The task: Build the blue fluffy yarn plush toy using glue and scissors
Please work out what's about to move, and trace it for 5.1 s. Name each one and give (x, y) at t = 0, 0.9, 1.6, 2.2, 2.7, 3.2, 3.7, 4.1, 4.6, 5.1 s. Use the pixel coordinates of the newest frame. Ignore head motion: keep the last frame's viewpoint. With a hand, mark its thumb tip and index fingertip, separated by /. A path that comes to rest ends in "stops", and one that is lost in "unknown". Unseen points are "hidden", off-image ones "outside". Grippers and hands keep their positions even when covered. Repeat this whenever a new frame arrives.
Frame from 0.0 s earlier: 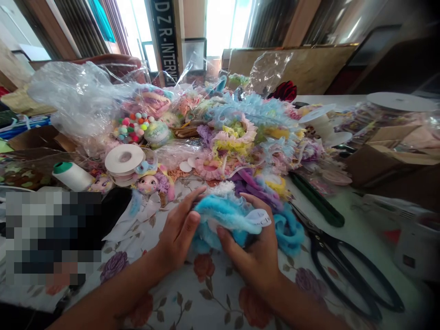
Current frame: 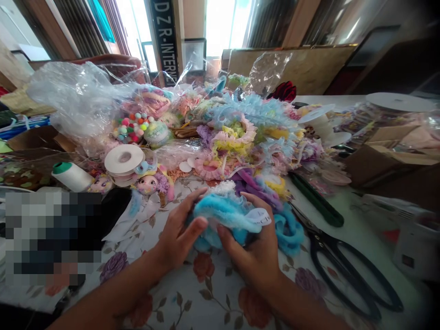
blue fluffy yarn plush toy: (223, 217) (227, 213) (217, 214) (212, 214) (200, 202) (207, 205) (206, 204) (204, 206) (213, 212) (214, 213)
left hand: (204, 213)/(208, 189) (213, 212)/(225, 200) (216, 236)/(216, 198) (218, 236)/(216, 210) (209, 213)/(198, 196) (217, 227)/(207, 201) (212, 219)/(206, 200) (212, 214)/(204, 199) (217, 230)/(215, 209) (216, 228)/(215, 211)
right hand: (221, 221)/(239, 193) (227, 213)/(246, 189) (217, 224)/(234, 181) (213, 221)/(229, 179) (228, 209)/(229, 205) (216, 222)/(205, 220) (218, 223)/(206, 225) (223, 220)/(220, 220) (214, 222)/(223, 191) (214, 223)/(225, 192)

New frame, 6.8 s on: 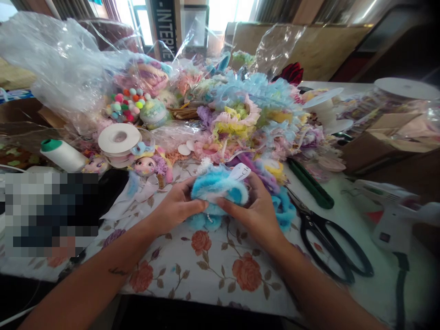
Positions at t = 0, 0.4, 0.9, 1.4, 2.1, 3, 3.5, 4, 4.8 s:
blue fluffy yarn plush toy: (217, 192) (221, 189) (213, 198) (204, 191) (208, 192) (212, 191) (210, 189) stops
left hand: (211, 202)/(215, 185) (205, 187)/(197, 165) (217, 198)/(208, 176) (209, 185)/(192, 169) (218, 202)/(195, 167) (217, 205)/(204, 170) (215, 204)/(210, 173) (215, 204)/(208, 171) (211, 191)/(204, 169)
right hand: (216, 197)/(230, 172) (221, 188)/(235, 171) (217, 191)/(220, 176) (216, 189)/(216, 175) (215, 186)/(218, 177) (211, 198)/(218, 178) (212, 198)/(218, 190) (215, 198)/(219, 186) (216, 200)/(217, 184)

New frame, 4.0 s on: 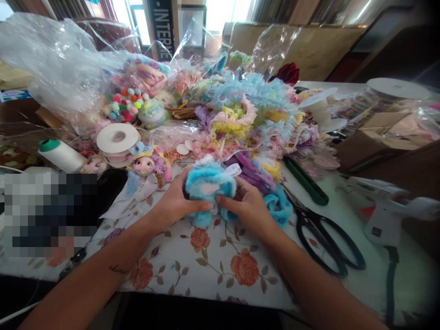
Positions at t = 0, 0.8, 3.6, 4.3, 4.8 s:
blue fluffy yarn plush toy: (209, 188) (206, 189) (190, 172) (193, 174) (193, 174)
white hot glue gun: (386, 202) (386, 202) (268, 224) (250, 227) (250, 226)
left hand: (214, 202)/(207, 170) (210, 189)/(202, 168) (199, 182)/(179, 156) stops
right hand: (213, 196)/(217, 184) (214, 198)/(215, 183) (235, 236)/(227, 231) (224, 229)/(225, 250) (224, 229)/(225, 245)

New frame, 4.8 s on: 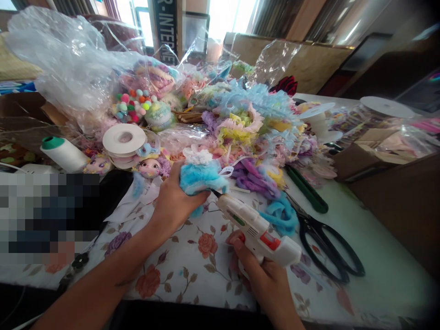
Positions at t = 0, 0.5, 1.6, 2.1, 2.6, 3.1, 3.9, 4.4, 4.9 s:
blue fluffy yarn plush toy: (202, 179) (201, 179) (201, 178) (201, 178) (202, 179) (201, 179) (191, 174) (196, 181) (205, 187)
white hot glue gun: (258, 233) (257, 234) (257, 232) (258, 232) (259, 232) (255, 234) (304, 250) (405, 224) (410, 224)
left hand: (208, 190)/(189, 162) (208, 189)/(189, 162) (208, 189)/(191, 164) (209, 189)/(191, 165) (208, 188)/(190, 164) (208, 189)/(190, 165) (205, 183)/(187, 166) (212, 190)/(192, 169) (220, 197)/(201, 171)
right hand: (235, 235)/(234, 252) (234, 236)/(233, 255) (234, 236)/(232, 253) (234, 235)/(234, 254) (233, 235)/(235, 256) (232, 237)/(232, 256) (273, 249)/(263, 241) (366, 218)/(368, 226) (291, 217)/(290, 191)

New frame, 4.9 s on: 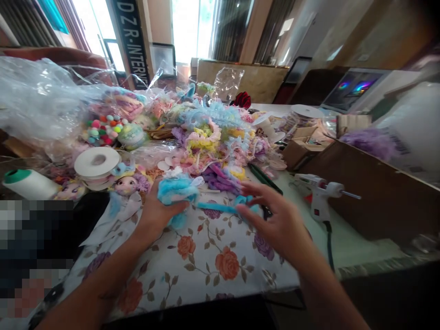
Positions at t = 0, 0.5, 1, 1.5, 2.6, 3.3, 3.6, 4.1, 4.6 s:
blue fluffy yarn plush toy: (177, 193) (182, 197) (182, 197) (181, 197) (181, 197) (182, 198) (182, 199) (183, 200) (186, 200)
left hand: (190, 199)/(174, 180) (195, 205)/(182, 186) (193, 207)/(182, 187) (193, 206)/(182, 188) (193, 209)/(186, 192) (195, 208)/(186, 189) (196, 204)/(188, 194) (197, 204)/(190, 195) (197, 207)/(191, 188)
right hand: (241, 203)/(241, 184) (194, 201)/(191, 191) (194, 202)/(194, 197) (192, 203)/(190, 195) (191, 205)/(191, 198) (192, 204)/(192, 199) (192, 203)/(191, 199) (189, 206)/(192, 201) (193, 196)/(193, 195)

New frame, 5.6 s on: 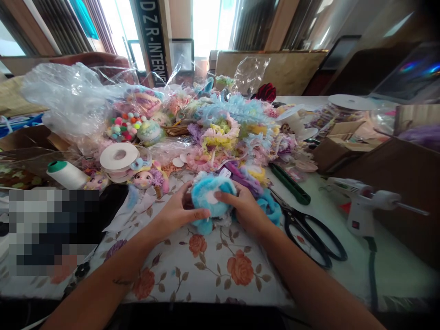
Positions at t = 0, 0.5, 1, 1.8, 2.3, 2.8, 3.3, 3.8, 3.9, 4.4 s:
blue fluffy yarn plush toy: (210, 197) (211, 201) (204, 206) (199, 200) (203, 200) (202, 199) (203, 201) (200, 203) (200, 202) (195, 195)
left hand: (211, 206)/(202, 181) (209, 203)/(198, 178) (210, 206)/(200, 188) (202, 210)/(196, 184) (203, 195)/(201, 184) (198, 188)/(195, 196) (192, 184)/(193, 196) (192, 183)/(195, 193) (190, 183)/(194, 190) (187, 178)/(184, 182)
right hand: (212, 192)/(213, 185) (208, 196)/(212, 181) (218, 189)/(218, 193) (200, 212)/(199, 203) (210, 209)/(197, 205) (203, 218)/(197, 218) (203, 226)/(197, 216) (200, 216)/(194, 205) (199, 217)/(193, 208) (371, 207)/(393, 209)

